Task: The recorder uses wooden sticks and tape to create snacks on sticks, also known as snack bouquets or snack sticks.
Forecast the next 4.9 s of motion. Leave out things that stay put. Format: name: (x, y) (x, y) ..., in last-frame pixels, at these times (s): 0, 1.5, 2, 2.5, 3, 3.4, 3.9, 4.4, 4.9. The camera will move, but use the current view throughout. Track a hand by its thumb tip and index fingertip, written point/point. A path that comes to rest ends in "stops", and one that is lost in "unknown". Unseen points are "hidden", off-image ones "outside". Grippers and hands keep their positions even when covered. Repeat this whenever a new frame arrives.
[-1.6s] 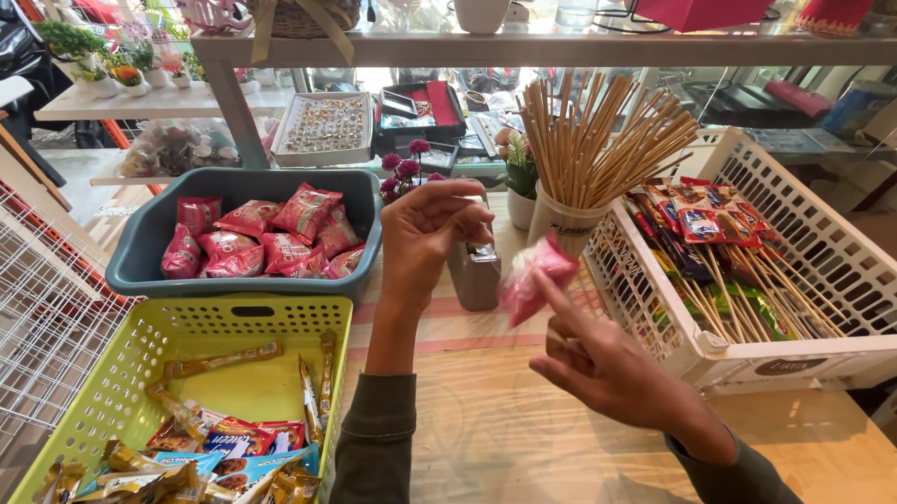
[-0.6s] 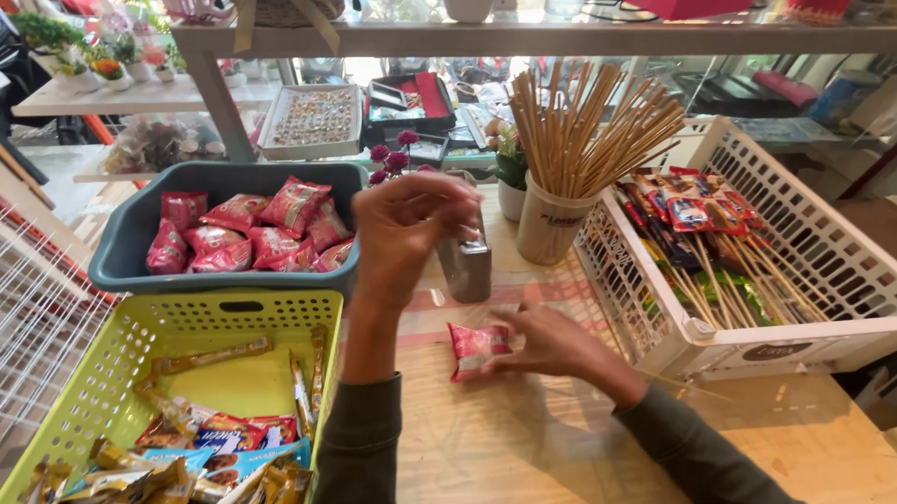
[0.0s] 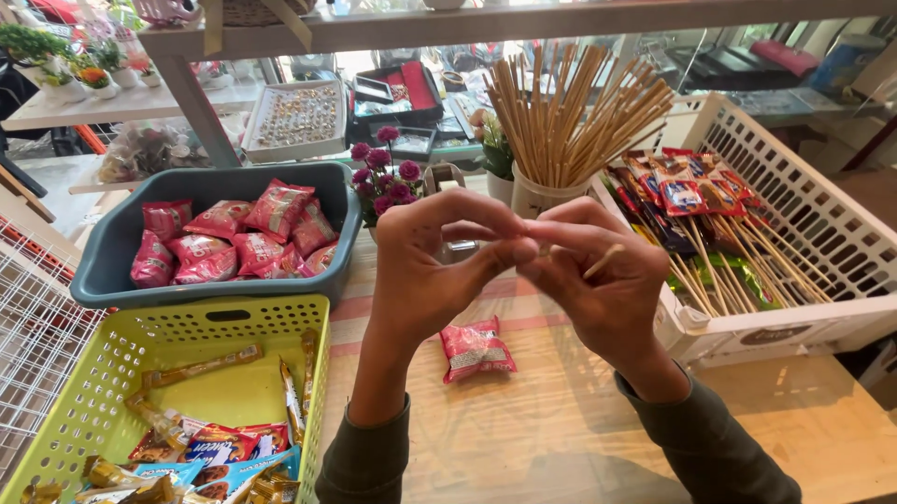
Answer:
wooden stick: (603, 262) (621, 241) (590, 247) (597, 262) (549, 264) (548, 267) (540, 256) (542, 223) (524, 228)
piece of clear tape: (530, 235) (567, 202) (529, 214) (508, 229) (541, 263) (540, 267) hidden hidden hidden
left hand: (526, 241)/(512, 220) (541, 226)/(524, 211) (523, 220)/(514, 196) (494, 211)/(482, 210) (535, 247)/(516, 246) (539, 249)/(518, 249) (537, 232)/(518, 213) (515, 204)/(505, 195) (468, 185)/(466, 172)
right hand: (531, 260)/(532, 227) (635, 177)/(634, 170) (534, 218)/(538, 198) (661, 178)/(590, 164) (555, 257)/(547, 206) (561, 262)/(550, 205) (549, 264)/(542, 207) (545, 250)/(538, 185) (500, 252)/(518, 228)

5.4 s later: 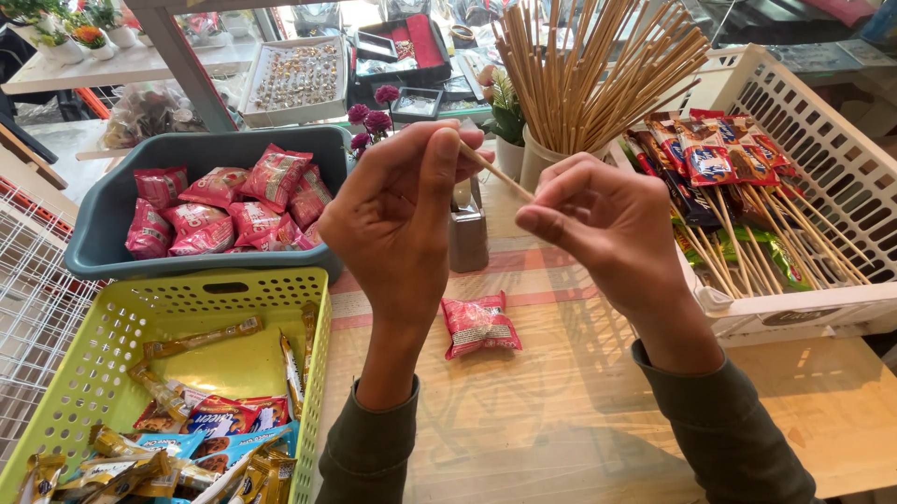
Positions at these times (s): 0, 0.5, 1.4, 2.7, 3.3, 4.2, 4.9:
pink snack packet: (479, 325) (479, 325) (479, 325) (492, 312) (468, 229) (501, 208) (524, 198)
wooden stick: (527, 196) (518, 206) (506, 207) hidden (529, 283) (536, 281) (555, 278)
left hand: (446, 143)/(448, 131) (428, 138)/(435, 126) (386, 128)/(393, 109) (511, 340)/(475, 288) (407, 226)/(459, 195) (501, 214)/(488, 185) (533, 194)/(525, 148)
right hand: (523, 220)/(534, 209) (516, 225)/(526, 220) (516, 218)/(510, 216) (628, 197)/(605, 215) (538, 304)/(522, 315) (545, 304)/(529, 314) (568, 299)/(544, 306)

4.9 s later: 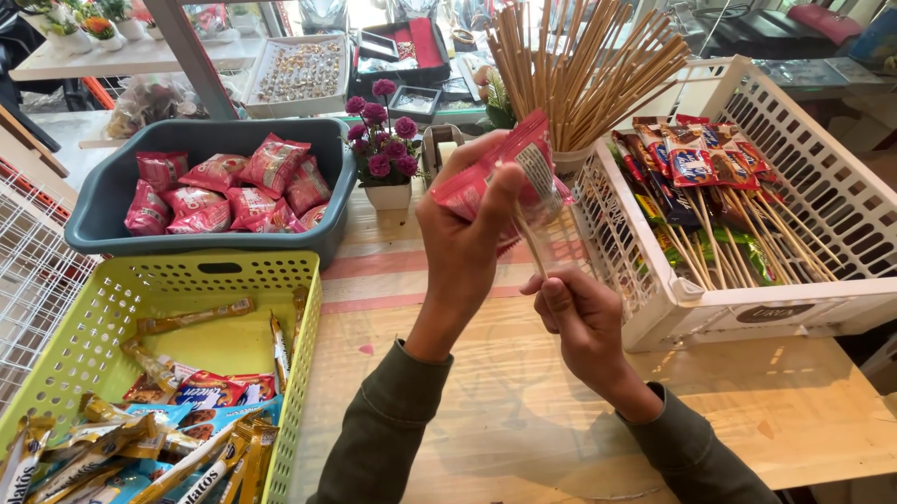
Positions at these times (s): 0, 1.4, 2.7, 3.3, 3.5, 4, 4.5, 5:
pink snack packet: (505, 176) (538, 166) (473, 150) (495, 150) (531, 135) (795, 9) (794, 57) (834, 25)
wooden stick: (537, 259) (558, 252) (539, 223) (562, 213) (586, 205) (837, 114) (838, 114) (881, 122)
left hand: (515, 175)/(511, 135) (567, 193)/(539, 133) (477, 130)/(471, 122) (424, 135)/(491, 83) (413, 143)/(493, 76) (484, 149)/(529, 105) (618, 207)/(623, 180) (852, 49)/outside
right hand: (551, 282)/(529, 290) (573, 211)/(567, 190) (551, 254)/(548, 231) (571, 256)/(577, 227) (593, 255)/(598, 223) (848, 131)/(841, 106) (844, 128)/(835, 114) outside/(877, 117)

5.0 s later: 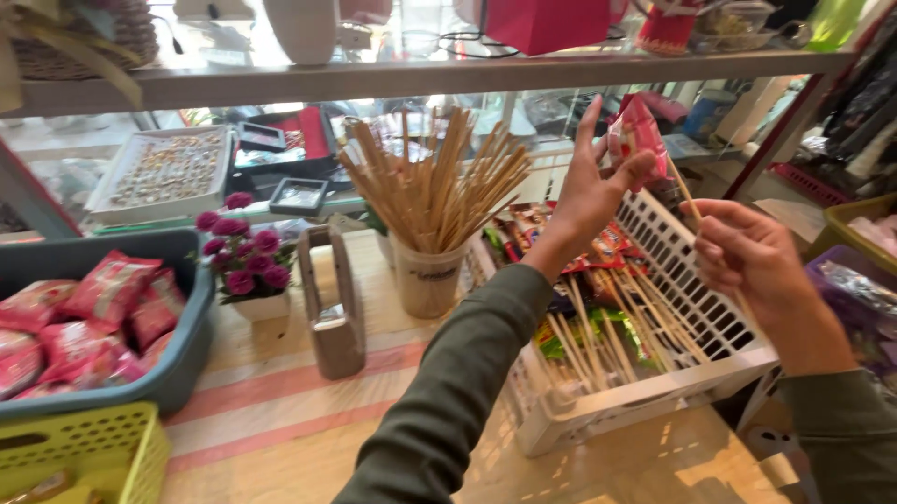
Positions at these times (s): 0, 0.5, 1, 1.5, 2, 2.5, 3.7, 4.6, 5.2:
pink snack packet: (638, 140) (610, 174) (621, 161) (613, 198) (609, 202) hidden (583, 257) stops
wooden stick: (694, 213) (659, 260) (658, 287) hidden hidden hidden hidden hidden hidden
pink snack packet: (109, 288) (109, 288) (109, 288) (109, 288) (109, 288) (109, 288) (109, 288) (67, 312) (290, 394)
left hand: (654, 160)/(593, 94) (655, 165)/(584, 159) (616, 145)/(580, 138) (616, 183)/(579, 184) (602, 195)/(568, 191) (619, 211)/(607, 209) (250, 371)/(260, 363) (268, 356)/(267, 351) (179, 382)/(216, 366)
right hand: (712, 221)/(690, 208) (664, 244)/(649, 240) (665, 215)/(666, 213) (632, 240)/(640, 190) (621, 239)/(625, 205) (630, 245)/(627, 215) (225, 362)/(204, 359) (85, 309)/outside (268, 424)/(274, 349)

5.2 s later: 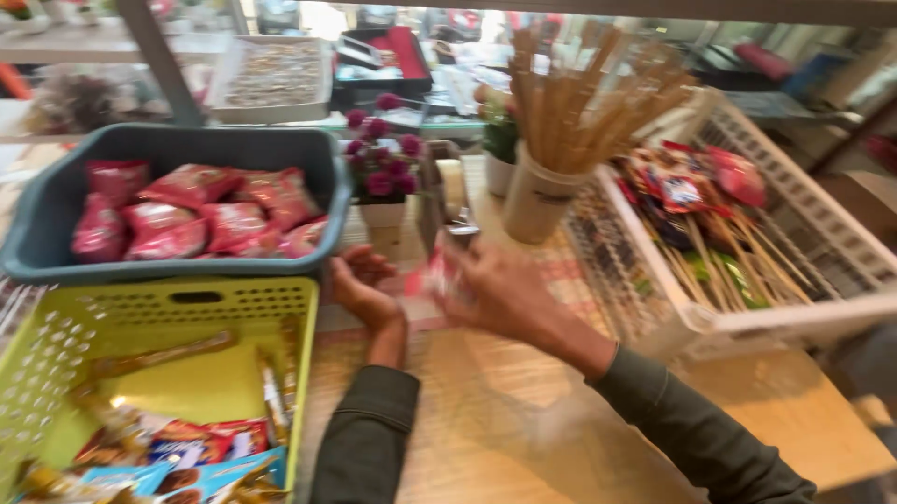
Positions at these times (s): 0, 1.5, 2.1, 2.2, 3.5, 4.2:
pink snack packet: (443, 277) (460, 354) stops
wooden stick: hidden (658, 249) (570, 316) (580, 332) (553, 352) (547, 363)
left hand: (332, 261)/(360, 252) (467, 308)/(459, 311) (463, 263)/(437, 227) (462, 259)/(439, 233) (450, 236)/(443, 227) (457, 250)/(444, 224)
right hand: (440, 294)/(446, 231) (570, 126)/(567, 118) (458, 209)/(471, 223) (457, 207)/(466, 220) (468, 269)/(475, 273) (462, 277)/(469, 279)

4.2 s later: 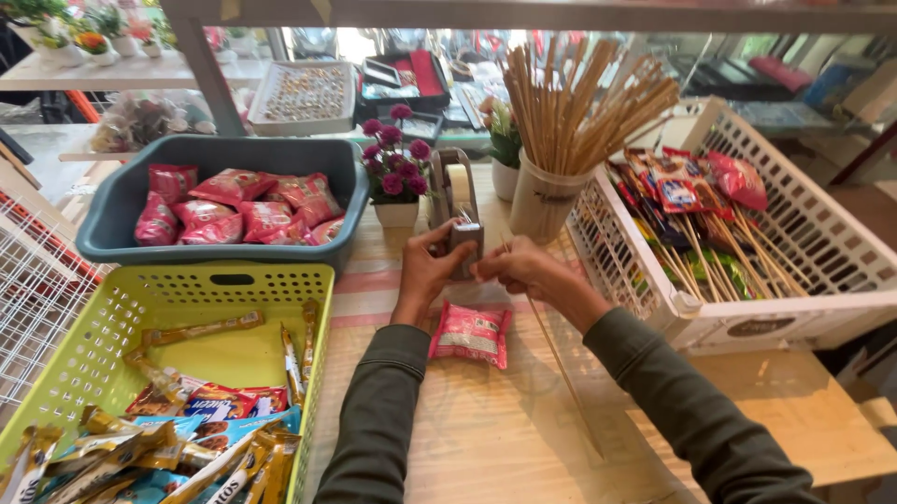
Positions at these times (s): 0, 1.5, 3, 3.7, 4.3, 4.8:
pink snack packet: (471, 333) (471, 333) (471, 333) (473, 340) (460, 217) (490, 216)
wooden stick: (555, 353) (627, 308) (566, 259) (602, 297) (561, 312) (542, 290)
piece of clear tape: (472, 252) (535, 201) (558, 236) hidden hidden hidden
left hand: (472, 243)/(462, 219) (511, 164)/(505, 158) (563, 235)/(551, 213) (475, 359)/(477, 298) (432, 224)/(427, 198) (443, 241)/(468, 195)
right hand: (477, 269)/(484, 272) (619, 223)/(588, 185) (568, 270)/(545, 241) (580, 245)/(561, 255) (543, 272)/(518, 272) (527, 269)/(511, 259)

